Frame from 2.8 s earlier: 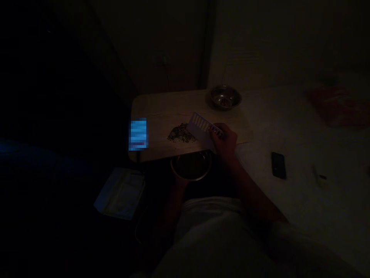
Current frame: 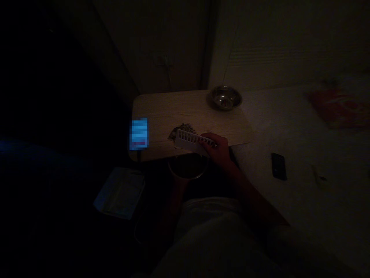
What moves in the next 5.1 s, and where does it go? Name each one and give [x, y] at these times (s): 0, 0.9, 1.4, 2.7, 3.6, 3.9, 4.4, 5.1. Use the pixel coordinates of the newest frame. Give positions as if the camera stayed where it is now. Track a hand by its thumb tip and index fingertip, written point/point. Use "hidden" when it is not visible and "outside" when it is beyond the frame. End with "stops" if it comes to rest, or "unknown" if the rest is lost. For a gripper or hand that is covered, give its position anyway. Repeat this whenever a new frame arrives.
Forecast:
white slotted plastic scraper: [194, 142] [198, 143] [202, 145] [204, 141] stops
right hand: [200, 142]/[199, 139] [205, 142]/[204, 139] [207, 141]/[208, 139] stops

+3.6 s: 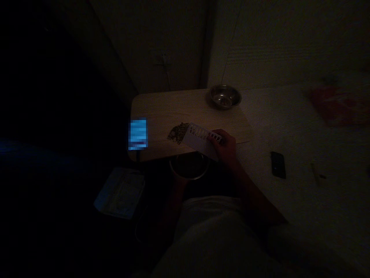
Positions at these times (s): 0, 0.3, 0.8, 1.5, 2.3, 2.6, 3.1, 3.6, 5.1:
white slotted plastic scraper: [202, 140] [201, 138] [200, 139] [202, 139] [199, 140] [198, 141] [192, 140] [192, 142] [205, 139]
right hand: [208, 137]/[209, 135] [207, 137]/[207, 136] [205, 138]/[205, 136] [207, 137]/[207, 136] [204, 139]/[204, 138] [203, 139]/[203, 137] [197, 139]/[196, 136] [196, 141]/[194, 139] [212, 137]/[212, 136]

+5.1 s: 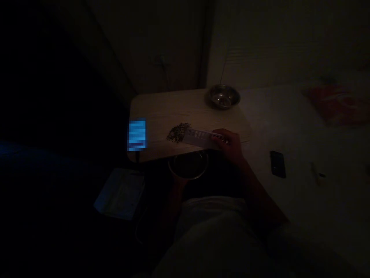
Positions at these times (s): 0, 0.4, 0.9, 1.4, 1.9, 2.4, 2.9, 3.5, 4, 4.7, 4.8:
white slotted plastic scraper: [205, 139] [216, 133] [213, 135] [212, 135] [209, 135] [205, 136] [198, 133] [210, 127] [206, 140] stops
right hand: [211, 138]/[211, 136] [222, 130]/[225, 129] [218, 133]/[223, 132] [217, 133]/[223, 132] [214, 133]/[219, 133] [211, 135]/[215, 134] [203, 131]/[207, 130] [217, 126]/[219, 126] [212, 138]/[212, 135] [210, 138]/[209, 135] [210, 138]/[209, 135]

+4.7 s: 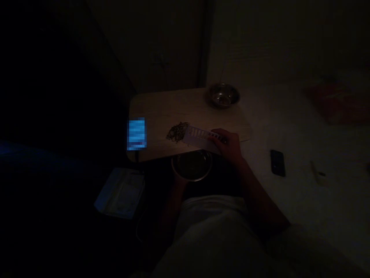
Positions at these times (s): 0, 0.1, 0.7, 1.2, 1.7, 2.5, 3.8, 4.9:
white slotted plastic scraper: [204, 138] [205, 137] [204, 140] [207, 144] [214, 137] [214, 139] [213, 138] [225, 129]
right hand: [209, 137]/[209, 134] [209, 137]/[209, 134] [208, 139]/[208, 135] [212, 140]/[213, 137] [219, 135]/[221, 133] [222, 135]/[224, 133] [219, 136]/[223, 136] [233, 128]/[237, 130]

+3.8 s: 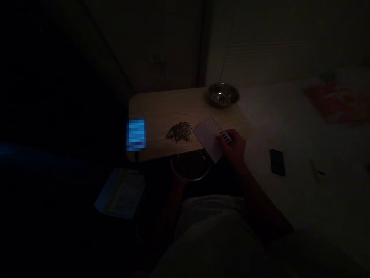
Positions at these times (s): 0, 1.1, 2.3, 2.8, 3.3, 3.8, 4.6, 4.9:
white slotted plastic scraper: [212, 138] [224, 129] [212, 127] [205, 128] [201, 134] [206, 126] [206, 117] [206, 124]
right hand: [219, 136]/[222, 136] [232, 128]/[236, 130] [220, 126]/[222, 126] [211, 126]/[213, 126] [207, 132]/[208, 131] [212, 122]/[214, 123] [215, 114]/[211, 110] [215, 121]/[210, 120]

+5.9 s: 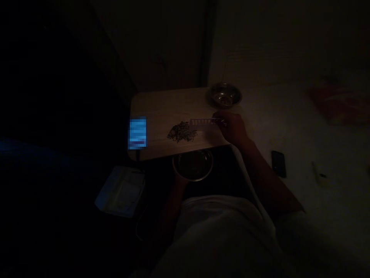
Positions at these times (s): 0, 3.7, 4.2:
white slotted plastic scraper: [206, 124] [185, 121] [186, 136]
pile of small dark seeds: [182, 132] [178, 136] [173, 136]
right hand: [216, 121]/[211, 118] [200, 120]/[195, 114] [194, 132]/[192, 128]

